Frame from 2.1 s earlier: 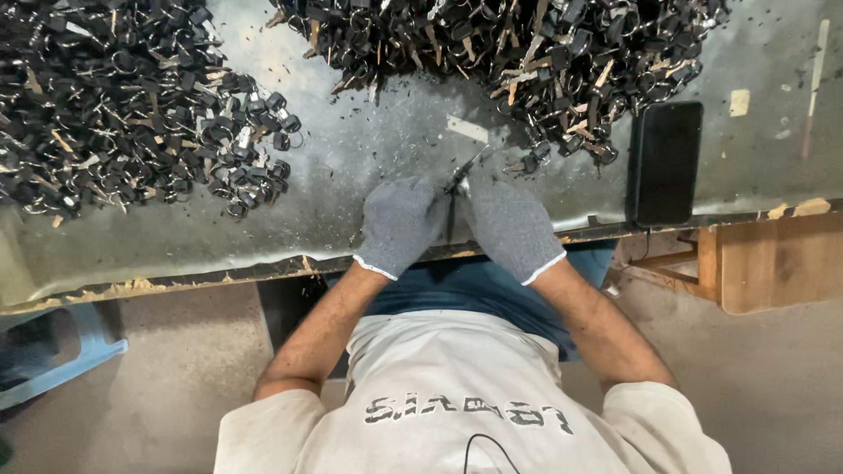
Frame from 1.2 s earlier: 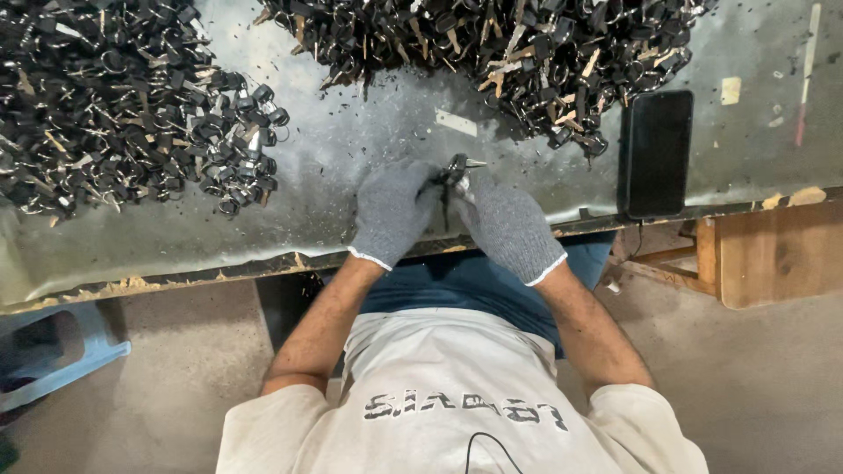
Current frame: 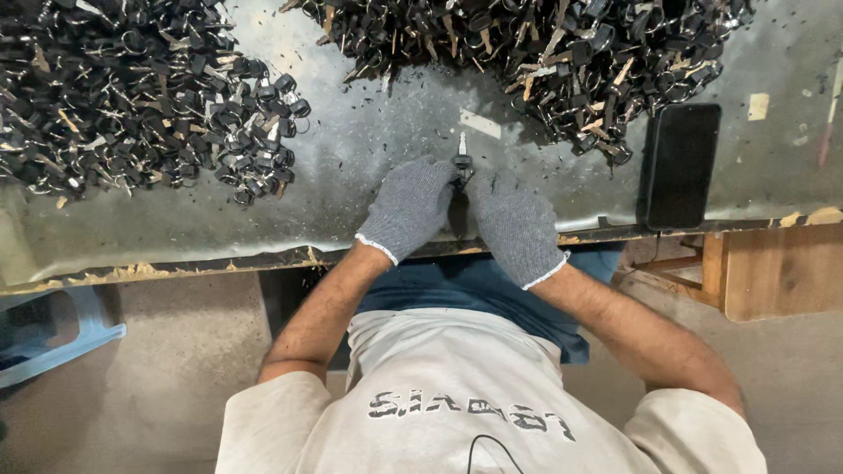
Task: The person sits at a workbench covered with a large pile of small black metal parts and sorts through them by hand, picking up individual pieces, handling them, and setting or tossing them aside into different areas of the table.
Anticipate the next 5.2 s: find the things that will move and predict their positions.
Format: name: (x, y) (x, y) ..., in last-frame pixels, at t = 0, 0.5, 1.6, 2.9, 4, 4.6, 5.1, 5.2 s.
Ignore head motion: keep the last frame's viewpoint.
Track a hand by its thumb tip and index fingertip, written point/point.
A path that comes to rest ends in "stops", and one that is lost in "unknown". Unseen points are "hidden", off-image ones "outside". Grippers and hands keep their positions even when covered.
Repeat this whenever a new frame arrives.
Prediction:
small metal trimming tool: hidden (475, 189) (472, 185) hidden (486, 160) (538, 149) (499, 199) (489, 195)
black-headed keys on ring: (462, 162) (458, 166) (468, 172) (464, 180) (471, 157) (468, 179) (473, 170) (474, 171)
left hand: (447, 188)/(446, 179) (445, 189)/(448, 159) (450, 194)/(456, 176) (450, 198)/(439, 194) (451, 195)/(446, 186) (437, 187)/(436, 159) (455, 186)/(454, 150) (451, 196)/(447, 166)
right hand: (485, 195)/(490, 179) (475, 206)/(492, 182) (477, 192)/(493, 179) (479, 208)/(488, 193) (483, 171)/(474, 132) (511, 166)/(536, 130) (490, 211)/(512, 188) (483, 213)/(503, 190)

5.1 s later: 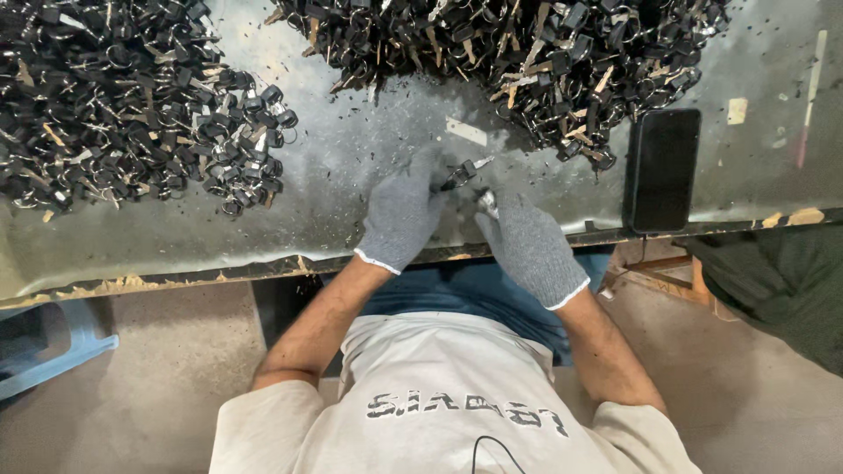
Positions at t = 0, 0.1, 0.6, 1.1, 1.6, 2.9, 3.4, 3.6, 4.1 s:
small metal trimming tool: (487, 201) (477, 197) (460, 197) (461, 198) (461, 200) (453, 204) (496, 214) (502, 222) (502, 164)
black-headed keys on ring: (461, 174) (462, 175) (461, 172) (447, 164) (450, 186) hidden hidden hidden hidden
black-headed keys on ring: hidden hidden hidden hidden hidden hidden hidden (471, 217) (468, 180)
left hand: (444, 191)/(441, 156) (441, 201)/(435, 172) (441, 202)/(441, 191) (436, 204)/(448, 178) (433, 207)/(425, 202) (286, 99)/(289, 83) (478, 166)/(464, 152) (480, 228)/(473, 218) (452, 190)/(446, 166)
right hand: (480, 213)/(499, 189) (473, 215)/(491, 192) (467, 208)/(481, 193) (458, 210)/(468, 194) (463, 216)/(476, 202) (451, 218)/(464, 197) (477, 218)/(490, 191) (486, 231)/(488, 207) (489, 183)/(508, 158)

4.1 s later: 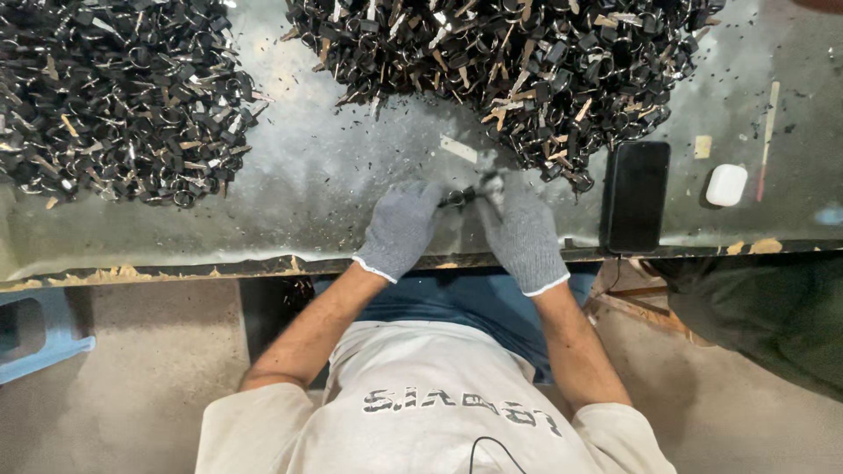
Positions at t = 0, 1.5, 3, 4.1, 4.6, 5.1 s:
small metal trimming tool: (493, 186) (447, 214) (455, 209) hidden (447, 213) (458, 216)
black-headed keys on ring: (460, 198) (453, 185) (446, 185) (454, 188) (451, 184) (453, 200)
left hand: (444, 206)/(440, 183) (429, 217)/(438, 194) (436, 212)/(434, 198) (430, 217)/(439, 195) (429, 218)/(438, 194) (427, 219)/(420, 211)
right hand: (479, 202)/(499, 181) (447, 226)/(462, 212) (451, 222)/(464, 198) (450, 225)/(456, 211) (450, 226)/(461, 211) (457, 236)/(470, 219)

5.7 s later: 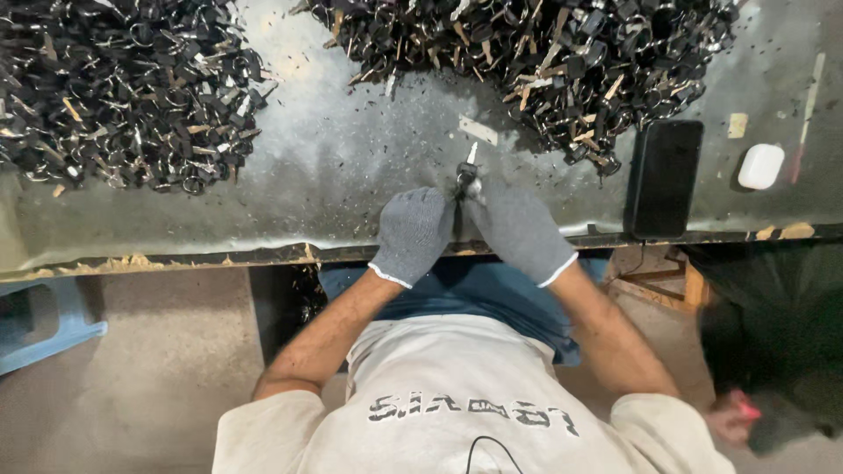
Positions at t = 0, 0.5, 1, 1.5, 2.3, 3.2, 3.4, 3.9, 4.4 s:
black-headed keys on ring: hidden hidden (465, 161) (446, 169) (449, 165) (454, 185) (454, 182) (465, 180) (463, 180)
left hand: (450, 205)/(441, 205) (360, 85)/(348, 63) (438, 193)/(444, 170) (436, 196)/(438, 178) (441, 199)/(442, 178) (430, 204)/(427, 193) (441, 210)/(437, 206) (441, 206)/(433, 203) (437, 211)/(433, 212)
right hand: (467, 207)/(478, 171) (465, 201)/(476, 175) (474, 218)/(487, 202) (458, 200)/(472, 188) (460, 196)/(472, 188) (469, 218)/(480, 188) (469, 211)/(478, 199) (468, 210)/(480, 195) (454, 216)/(465, 200)

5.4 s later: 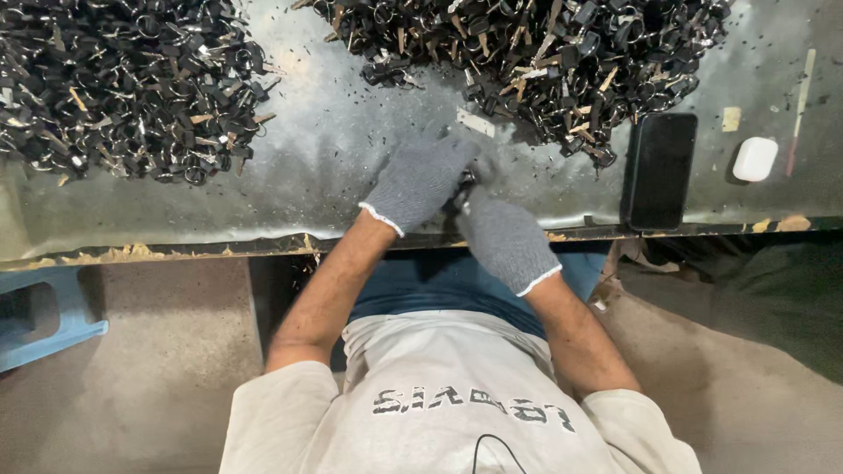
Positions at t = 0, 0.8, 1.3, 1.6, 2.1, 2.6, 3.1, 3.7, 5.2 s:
small metal trimming tool: (465, 200) (463, 189) (464, 183) (465, 179) (456, 196) (462, 180) (482, 186) hidden hidden
black-headed keys on ring: (466, 180) (463, 174) (465, 173) (458, 170) (465, 174) (282, 98) stops
left hand: (462, 176)/(474, 160) (443, 196)/(443, 185) (439, 197)/(453, 166) (439, 192)/(439, 177) (440, 203)/(436, 197) (427, 130)/(440, 103) (446, 192)/(443, 157) (442, 194)/(445, 180) (439, 192)/(441, 179)
right hand: (460, 219)/(472, 200) (466, 199)/(477, 188) (465, 204)/(472, 190) (461, 195)/(475, 180) (455, 207)/(467, 197) (465, 199)/(477, 181) (475, 206)/(491, 186) (467, 203)/(469, 187) (466, 201)/(471, 180)

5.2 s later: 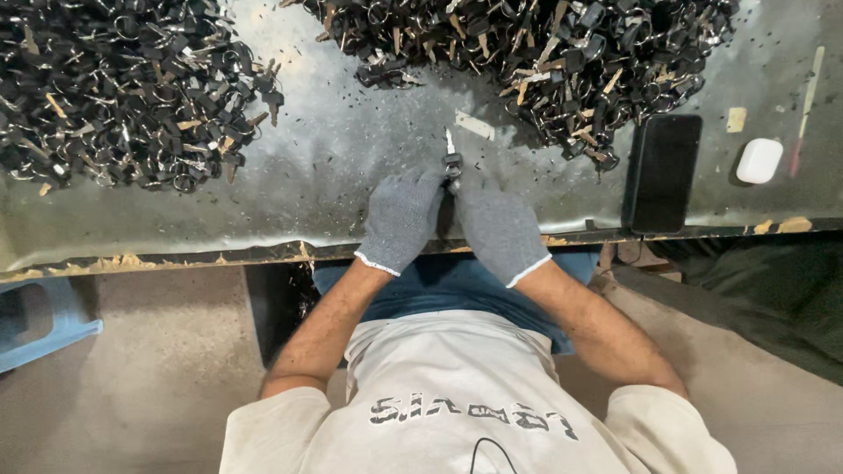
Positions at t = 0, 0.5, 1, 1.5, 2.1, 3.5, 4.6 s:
small metal trimming tool: hidden hidden hidden (462, 192) (447, 202) hidden hidden
black-headed keys on ring: (453, 163) (452, 162) (457, 195) (451, 180) (453, 175) (443, 158) (440, 183)
left hand: (436, 194)/(439, 180) (439, 197)/(450, 177) (431, 203)/(426, 190) (440, 203)/(432, 206) (443, 178)/(442, 138) (422, 197)/(442, 163) (431, 204)/(427, 194)
right hand: (464, 202)/(469, 180) (462, 206)/(468, 190) (469, 214)/(483, 184) (467, 198)/(482, 186) (453, 218)/(469, 199) (453, 197)/(460, 183) (455, 199)/(464, 189)

